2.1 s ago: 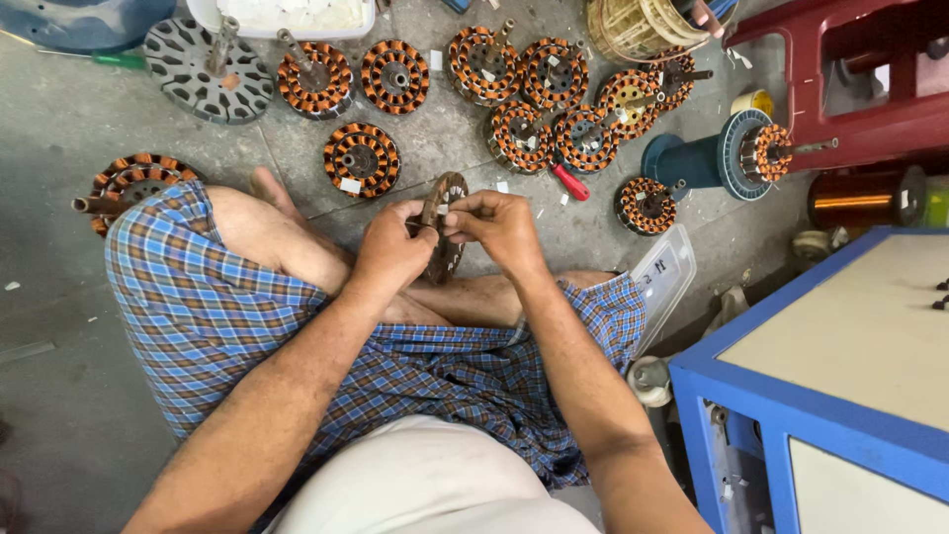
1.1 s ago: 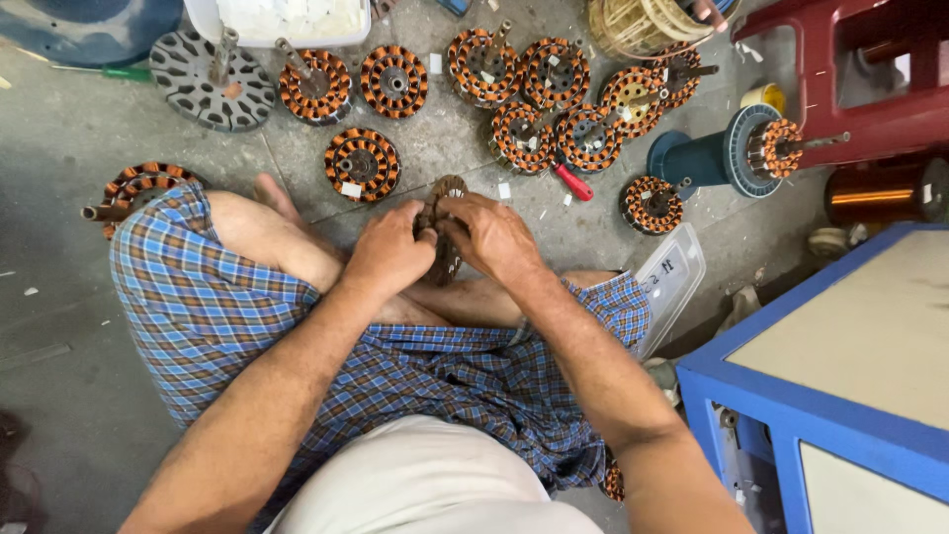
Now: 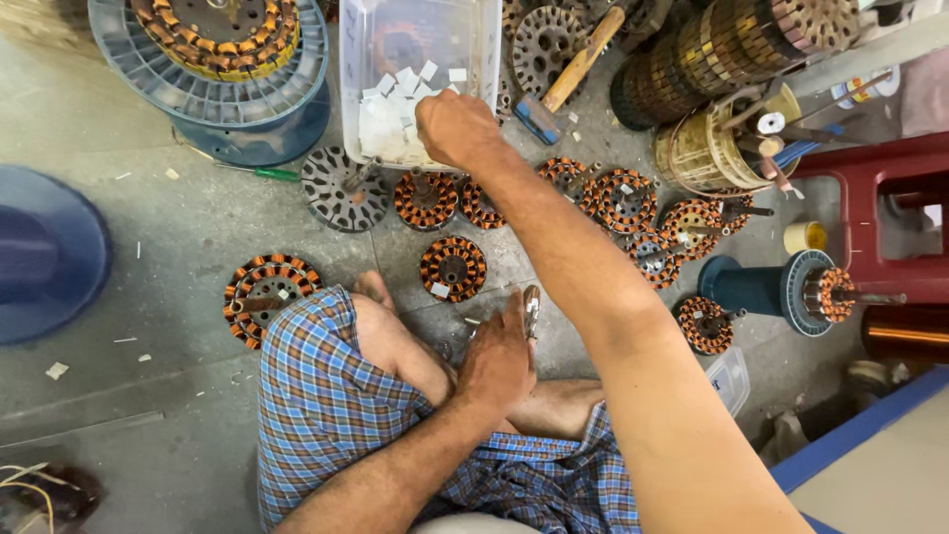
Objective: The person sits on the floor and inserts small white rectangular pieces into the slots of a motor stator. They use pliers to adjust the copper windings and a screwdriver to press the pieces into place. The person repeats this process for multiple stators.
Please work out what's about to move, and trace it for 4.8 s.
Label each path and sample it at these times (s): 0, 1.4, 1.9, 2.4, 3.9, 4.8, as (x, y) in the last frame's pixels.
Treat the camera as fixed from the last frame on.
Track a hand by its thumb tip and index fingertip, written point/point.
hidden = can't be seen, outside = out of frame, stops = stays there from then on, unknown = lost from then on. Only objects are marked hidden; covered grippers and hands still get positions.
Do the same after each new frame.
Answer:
brown unwound stator core: (529, 316) (547, 370) (547, 370) (531, 369) (526, 365) (521, 343)
small white insulation piece: hidden (534, 399) (536, 359) (523, 345) (520, 343) hidden
left hand: (531, 344)/(511, 291) (533, 398)/(532, 397) (521, 361)/(511, 344) (515, 367)/(505, 335) (516, 354)/(506, 341) (514, 359)/(502, 312)
right hand: (428, 130)/(432, 126) (537, 400)/(541, 396) (541, 367)/(541, 355) (530, 342)/(528, 339) (525, 342)/(525, 335) (516, 229)/(517, 209)

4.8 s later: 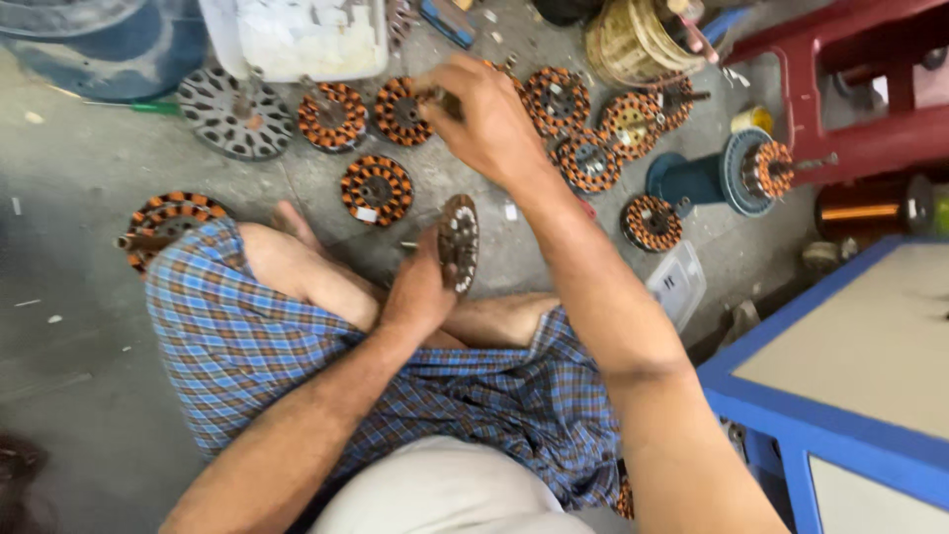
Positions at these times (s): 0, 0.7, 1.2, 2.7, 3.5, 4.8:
brown unwound stator core: (458, 245) (466, 240) (473, 267) (473, 267) (473, 267) (475, 285)
small white insulation piece: hidden hidden (388, 88) (484, 279) (469, 298) (467, 256)
left hand: (455, 265)/(438, 218) (468, 261)/(441, 207) (436, 214)/(432, 201) (473, 281)/(477, 272) (466, 291)/(459, 290) (468, 280)/(454, 250)
right hand: (426, 112)/(422, 88) (338, 51)/(336, 43) (392, 93)/(397, 81) (499, 282)/(501, 263) (474, 311)/(475, 292) (476, 254)/(476, 252)

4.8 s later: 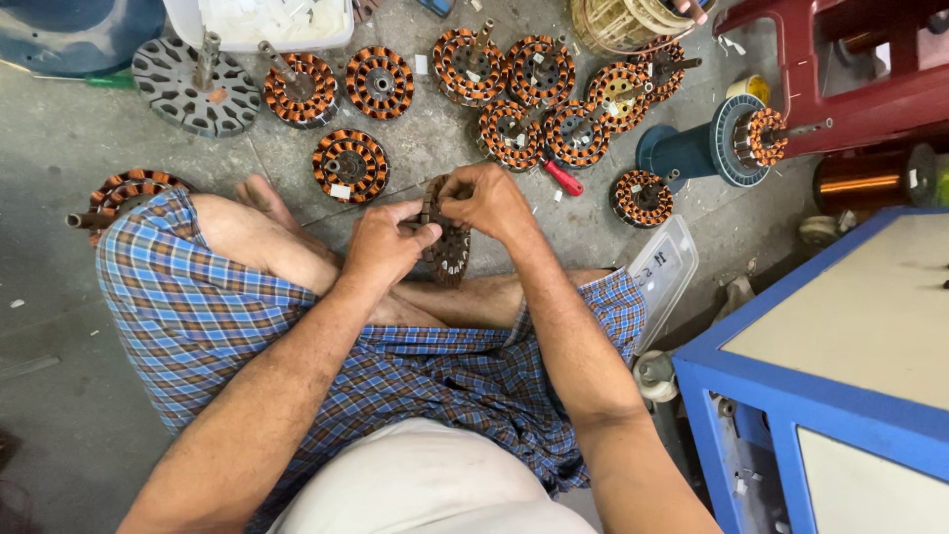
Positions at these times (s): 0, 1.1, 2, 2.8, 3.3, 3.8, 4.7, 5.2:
brown unwound stator core: (446, 234) (445, 229) (446, 229) (446, 200) (440, 190) (452, 218) stops
small white insulation piece: hidden hidden hidden hidden hidden (338, 30) (454, 258) (454, 216)
left hand: (438, 230)/(424, 201) (433, 205)/(432, 204) (434, 208)/(425, 198) (447, 209)/(431, 184) (446, 206)/(433, 188) (402, 162)/(387, 142) (452, 256)/(450, 255) (440, 223)/(425, 207)
right hand: (446, 205)/(447, 203) (452, 208)/(453, 202) (451, 218)/(452, 207) outside outside (355, 36)/(366, 25) (457, 262)/(458, 257) (461, 223)/(462, 212)

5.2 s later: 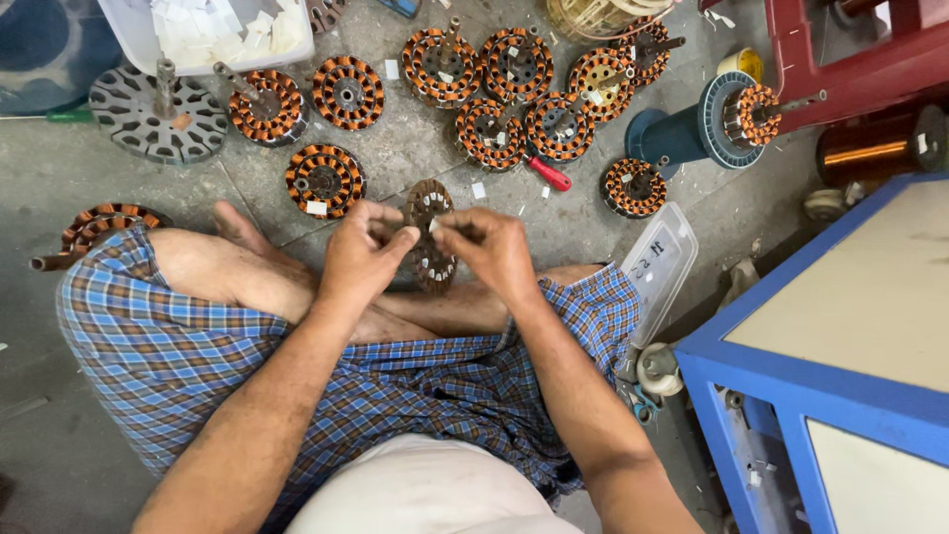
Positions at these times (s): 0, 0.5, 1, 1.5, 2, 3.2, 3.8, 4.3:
brown unwound stator core: (432, 237) (426, 238) (427, 240) (427, 238) (425, 245) (413, 210) (427, 239) (427, 239)
small white insulation piece: hidden hidden hidden hidden hidden hidden (335, 131) (427, 235)
left hand: (419, 234)/(403, 218) (419, 237)/(410, 209) (421, 237)/(415, 215) (423, 235)/(418, 215) (420, 236)/(398, 216) (418, 219)/(394, 190) (354, 185)/(350, 165) (422, 245)/(422, 240)
right hand: (440, 232)/(441, 220) (426, 214)/(426, 210) (433, 215)/(433, 209) (426, 221)/(426, 210) (428, 232)/(423, 214) (214, 22)/(214, 16) (352, 136)/(350, 133) (439, 239)/(441, 231)

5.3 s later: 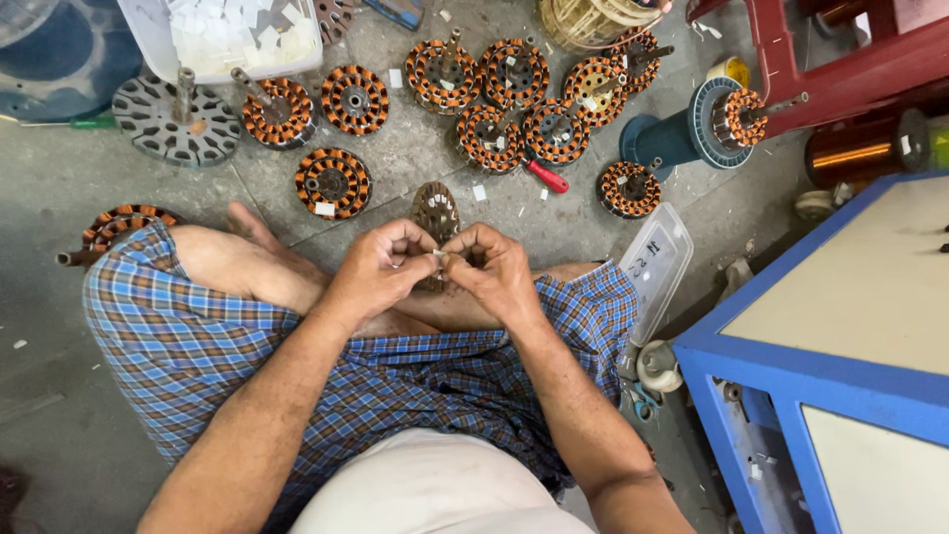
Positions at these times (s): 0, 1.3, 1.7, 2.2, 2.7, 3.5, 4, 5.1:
small white insulation piece: (437, 255) (426, 220) (426, 220) (424, 218) (432, 221) hidden hidden hidden
left hand: (436, 259)/(433, 253) (418, 236)/(405, 216) (418, 236)/(404, 218) (420, 234)/(408, 215) (424, 238)/(421, 219) (417, 232)/(403, 212) (414, 217)/(384, 195) (410, 206)/(414, 193)
right hand: (447, 257)/(449, 255) (433, 218)/(430, 212) (431, 216)/(433, 211) (428, 216)/(432, 206) (434, 219)/(435, 214) (431, 226)/(428, 213) (410, 131)/(403, 111) (436, 209)/(433, 188)

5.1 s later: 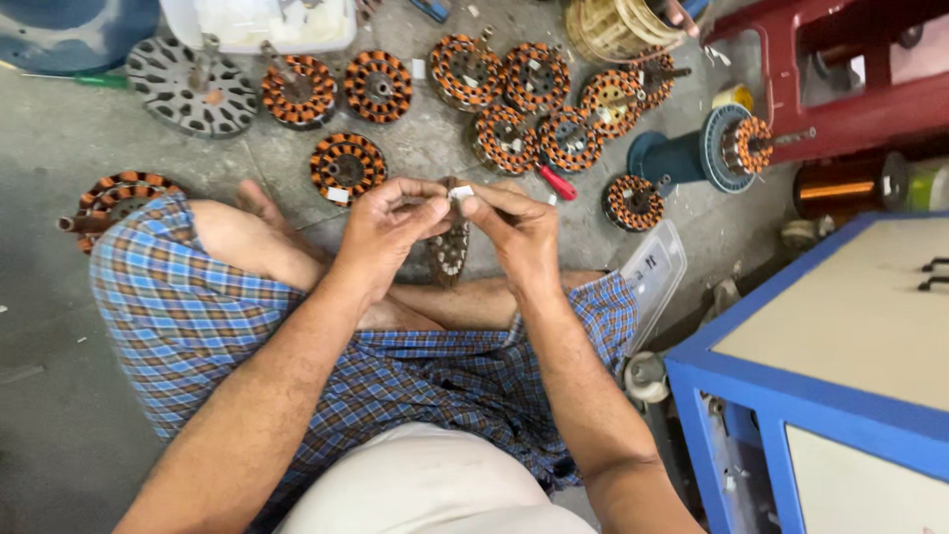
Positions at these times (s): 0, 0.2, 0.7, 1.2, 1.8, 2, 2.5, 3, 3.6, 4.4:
brown unwound stator core: (448, 240) (448, 240) (448, 240) (448, 240) (447, 237) (444, 237) (445, 235) (450, 234) (450, 234) (488, 248)
small white insulation piece: (461, 191) (461, 208) (451, 234) (450, 228) (440, 229) (439, 229) (444, 230) hidden hidden hidden
left hand: (438, 202)/(442, 189) (446, 215)/(450, 208) (448, 237)/(442, 233) (433, 236)/(422, 223) (437, 250)/(426, 223) (437, 248)/(425, 220) (437, 248)/(431, 233) (440, 247)/(423, 232) (440, 249)/(419, 227) (454, 263)/(461, 237)
right hand: (464, 207)/(462, 186) (461, 222)/(464, 200) (455, 237)/(455, 233) (453, 235)/(454, 223) (446, 226)/(446, 220) (443, 231)/(442, 218) (446, 230)/(445, 225) (447, 235)/(448, 225) (449, 241)/(446, 223) (487, 204)/(496, 184)

